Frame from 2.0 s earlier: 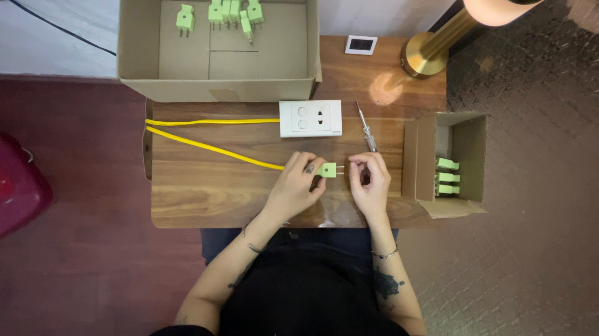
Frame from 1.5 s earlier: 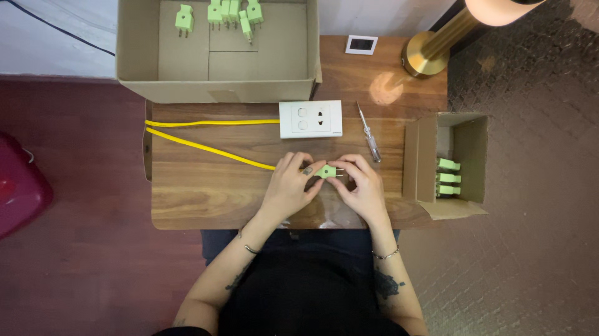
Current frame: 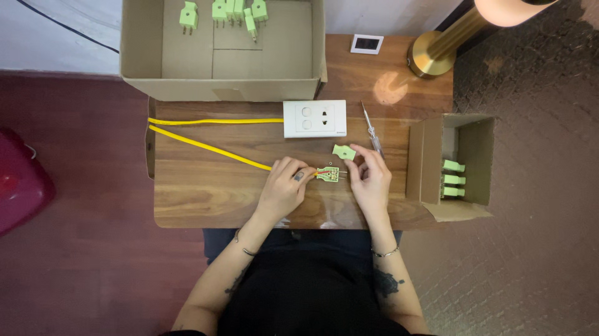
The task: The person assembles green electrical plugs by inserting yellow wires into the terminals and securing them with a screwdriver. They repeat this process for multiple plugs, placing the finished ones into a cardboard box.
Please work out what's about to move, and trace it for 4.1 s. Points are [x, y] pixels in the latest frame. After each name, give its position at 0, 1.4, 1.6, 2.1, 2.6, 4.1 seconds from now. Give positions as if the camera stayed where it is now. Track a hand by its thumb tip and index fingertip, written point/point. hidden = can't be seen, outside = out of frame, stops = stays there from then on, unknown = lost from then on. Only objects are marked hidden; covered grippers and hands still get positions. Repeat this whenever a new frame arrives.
right hand: [349, 160]/[352, 146] [347, 163]/[343, 157] [354, 160]/[351, 155] [352, 161]/[347, 155] [346, 172]/[342, 172] [341, 182]/[343, 178]

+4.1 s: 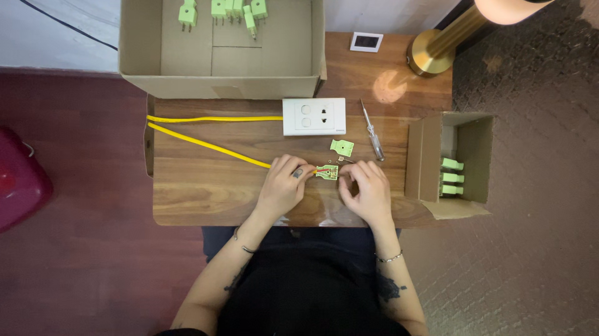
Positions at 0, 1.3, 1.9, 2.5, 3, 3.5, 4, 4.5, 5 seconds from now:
metal plug prong: [340, 175] [348, 166] hidden hidden hidden hidden hidden [344, 166] [349, 164]
left hand: [314, 172]/[312, 171] [311, 173]/[313, 172] [297, 182]/[313, 172] [295, 169]/[296, 167] [308, 150]/[307, 149] [300, 146]/[300, 145] [297, 148]/[296, 145] [324, 180]/[322, 165] [325, 180]/[324, 165]
right hand: [340, 180]/[343, 176] [353, 173]/[356, 175] [335, 182]/[336, 168] [334, 182]/[335, 169] [334, 182]/[335, 169] [334, 181]/[335, 168] [335, 181]/[335, 168] [343, 173]/[344, 165] [355, 170]/[354, 168]

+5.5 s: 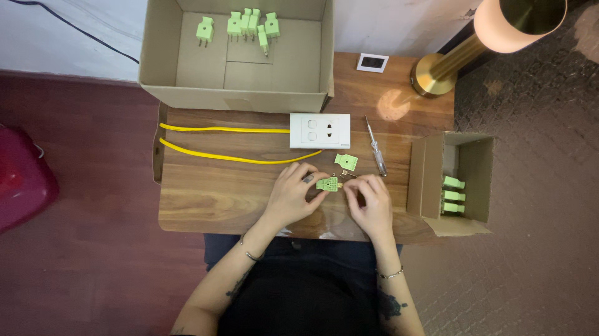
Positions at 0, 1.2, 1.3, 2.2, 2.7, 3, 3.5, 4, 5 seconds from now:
metal plug prong: [348, 174] [349, 173] [349, 173] [341, 182] stops
right hand: [347, 188]/[346, 187] [358, 179]/[357, 176] [357, 178]/[357, 176] [348, 183]/[346, 182] [346, 183]/[344, 183] [346, 185]/[344, 183] [338, 191]/[339, 185] [348, 171]/[348, 161] [356, 169]/[356, 160]

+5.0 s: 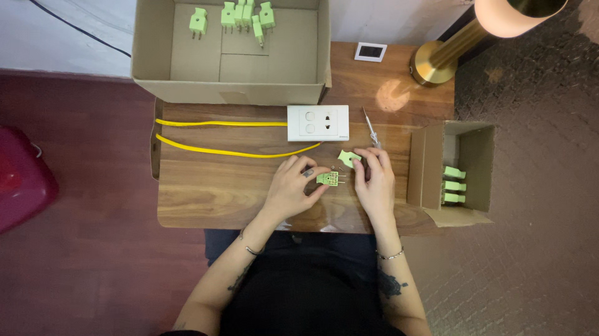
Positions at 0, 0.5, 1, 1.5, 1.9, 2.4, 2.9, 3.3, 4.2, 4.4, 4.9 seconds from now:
green plug cover: [349, 159] [351, 159] [331, 178] [328, 179] [328, 179] [328, 179] hidden hidden hidden hidden hidden
left hand: [327, 187]/[327, 172] [326, 188]/[327, 173] [322, 191]/[326, 165] [322, 191]/[327, 166] [323, 190]/[326, 170] [324, 185]/[321, 177] [323, 186]/[324, 176] [330, 191]/[331, 171] [312, 174]/[312, 172] [312, 176]/[310, 174] [323, 184]/[322, 181]
right hand: [356, 161]/[355, 151] [350, 168]/[356, 153] [333, 188]/[335, 171] [332, 188]/[333, 172] [331, 188]/[332, 173] [333, 188]/[334, 176] stops

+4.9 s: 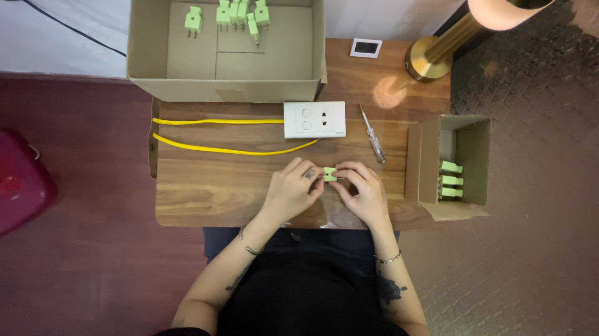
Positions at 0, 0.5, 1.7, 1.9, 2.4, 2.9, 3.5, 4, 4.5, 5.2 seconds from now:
green plug body: [328, 175] [332, 174] [329, 174] [329, 176] [331, 180] [323, 164] stops
small screw: hidden hidden hidden hidden hidden [339, 170] [336, 164] [331, 164] [322, 163] [324, 162]
left hand: [320, 181]/[319, 177] [324, 179]/[325, 175] [323, 186]/[325, 177] [321, 186]/[325, 176] [320, 183]/[324, 181] [320, 174]/[321, 164] [316, 166]/[318, 159] stops
right hand: [333, 182]/[332, 176] [332, 182]/[332, 176] [332, 181]/[332, 174] [331, 184]/[334, 171] [331, 188]/[334, 172] [343, 174]/[341, 167] [338, 166]/[338, 165] [333, 163]/[331, 165] [324, 162]/[322, 163] [328, 163]/[325, 160]

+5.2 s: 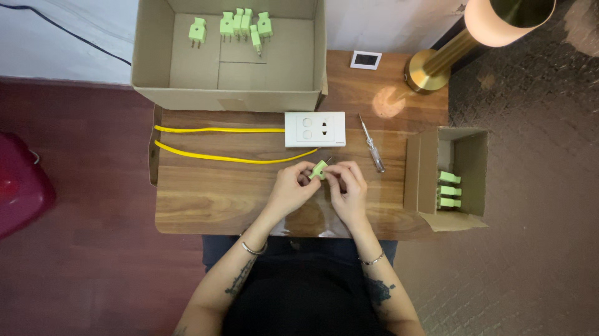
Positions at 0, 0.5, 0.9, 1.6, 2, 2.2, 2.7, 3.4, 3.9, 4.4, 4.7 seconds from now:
clear tester screwdriver: [371, 143] [371, 143] [370, 146] [358, 193] [347, 191] [348, 189] [346, 189] stops
right hand: [327, 173]/[325, 170] [369, 160]/[377, 152] [369, 159]/[380, 159] [360, 199]/[363, 192] [348, 196]/[352, 191] [351, 194]/[352, 190] [350, 198]/[355, 191] [351, 195]/[353, 187] [349, 193]/[354, 185] [351, 189]/[354, 188] [352, 194]/[354, 185]

